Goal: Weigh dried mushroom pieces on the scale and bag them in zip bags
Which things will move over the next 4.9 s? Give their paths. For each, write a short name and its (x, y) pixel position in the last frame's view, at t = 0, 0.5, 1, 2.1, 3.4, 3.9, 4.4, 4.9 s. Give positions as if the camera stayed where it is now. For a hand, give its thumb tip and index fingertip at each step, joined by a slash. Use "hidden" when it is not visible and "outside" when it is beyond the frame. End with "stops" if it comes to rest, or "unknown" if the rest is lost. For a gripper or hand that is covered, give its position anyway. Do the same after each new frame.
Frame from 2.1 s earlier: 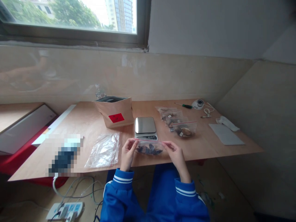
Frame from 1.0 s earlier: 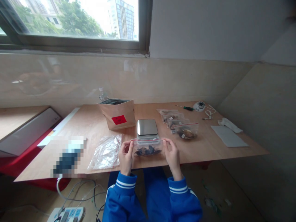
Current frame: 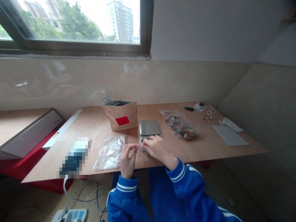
clear zip bag filled with dried mushrooms: (144, 150) (144, 154) (146, 150) (175, 141) (190, 140) stops
kraft paper pouch with red label: (121, 116) (121, 116) (121, 116) (121, 116) (130, 127) (126, 128) (128, 127) (129, 127)
left hand: (137, 148)/(138, 147) (137, 149)/(140, 149) (137, 146)/(139, 146) (145, 133)/(148, 137) (122, 136)/(122, 134) (121, 133)/(122, 133) (121, 130)/(121, 129) (123, 128)/(125, 127)
right hand: (144, 144)/(145, 147) (145, 146)/(146, 150) (151, 143)/(151, 147) (187, 127)/(185, 130) unknown

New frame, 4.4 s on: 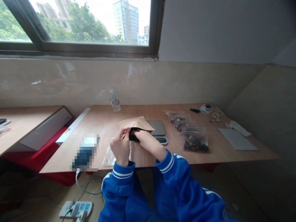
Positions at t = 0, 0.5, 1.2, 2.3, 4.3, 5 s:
kraft paper pouch with red label: (135, 127) (136, 126) (137, 121) (136, 121) (138, 124) (136, 124)
dark-edged dried mushroom slice: hidden hidden (141, 126) (156, 126) stops
left hand: (129, 129)/(130, 129) (132, 127)/(133, 126) (133, 121)/(134, 121) (126, 120)/(126, 120) (135, 131)/(135, 129) (131, 129)/(130, 126)

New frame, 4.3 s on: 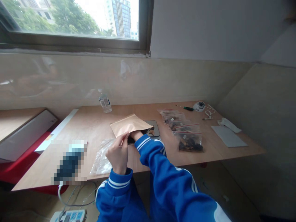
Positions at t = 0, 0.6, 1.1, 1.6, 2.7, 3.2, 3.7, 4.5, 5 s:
broad tan dried mushroom slice: hidden hidden (127, 133) (152, 128) (129, 134) hidden hidden hidden hidden
left hand: (126, 135)/(126, 133) (121, 133)/(121, 131) (117, 131)/(116, 129) (114, 123)/(111, 122) (122, 127)/(121, 125) (127, 133)/(127, 129) (128, 135)/(128, 131) (127, 136)/(128, 132) (124, 135)/(124, 132)

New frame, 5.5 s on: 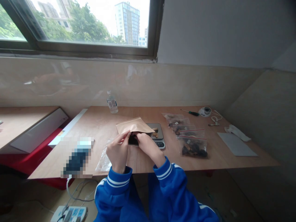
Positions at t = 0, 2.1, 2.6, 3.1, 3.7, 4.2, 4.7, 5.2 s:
kraft paper pouch with red label: (134, 129) (132, 128) (132, 128) (132, 128) (132, 126) stops
left hand: (129, 134)/(128, 131) (126, 139)/(126, 136) (125, 136)/(125, 134) (125, 134)/(125, 133) (124, 128)/(124, 128) (124, 126)/(122, 125) (123, 126)/(121, 125) (127, 127)/(127, 125)
right hand: (138, 138)/(131, 136) (118, 134)/(116, 133) unknown

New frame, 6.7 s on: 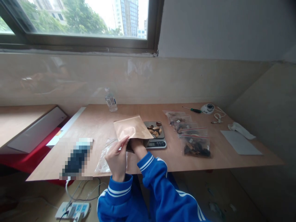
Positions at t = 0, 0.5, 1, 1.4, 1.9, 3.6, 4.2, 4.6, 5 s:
kraft paper pouch with red label: (131, 130) (131, 130) (132, 130) (132, 130) (127, 127) (131, 128) (132, 128) (132, 127) (124, 122)
pale dried mushroom slice: hidden hidden hidden hidden (157, 117) (149, 123) stops
dark dried mushroom piece: hidden hidden hidden hidden hidden hidden hidden (134, 138) (152, 133)
left hand: (128, 140)/(128, 136) (125, 141)/(126, 136) (125, 142)/(125, 136) (124, 141)/(123, 135) (115, 125)/(113, 125) (127, 139)/(127, 138) (129, 138)/(129, 137) (125, 130)/(124, 129) (113, 110)/(111, 112)

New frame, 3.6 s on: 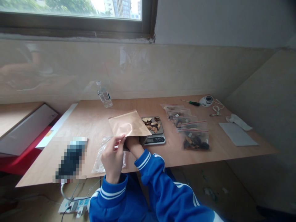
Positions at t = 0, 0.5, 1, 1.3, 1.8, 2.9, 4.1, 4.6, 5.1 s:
kraft paper pouch with red label: (128, 125) (129, 126) (129, 124) (119, 120) (117, 115) (117, 115) (117, 121) (126, 127) (127, 129)
empty clear zip bag: (100, 157) (100, 157) (100, 157) (100, 157) (100, 157) (116, 152) (112, 158) stops
dark dried mushroom piece: hidden hidden (131, 138) (150, 131) (148, 131) (148, 131) (148, 131) (148, 131) hidden
left hand: (124, 138)/(123, 137) (125, 138)/(125, 136) (121, 130)/(120, 128) (105, 108)/(103, 110) (105, 115)/(91, 106) (125, 157)/(123, 152) (101, 133)/(89, 124) (110, 137)/(109, 137) (118, 145)/(117, 141)

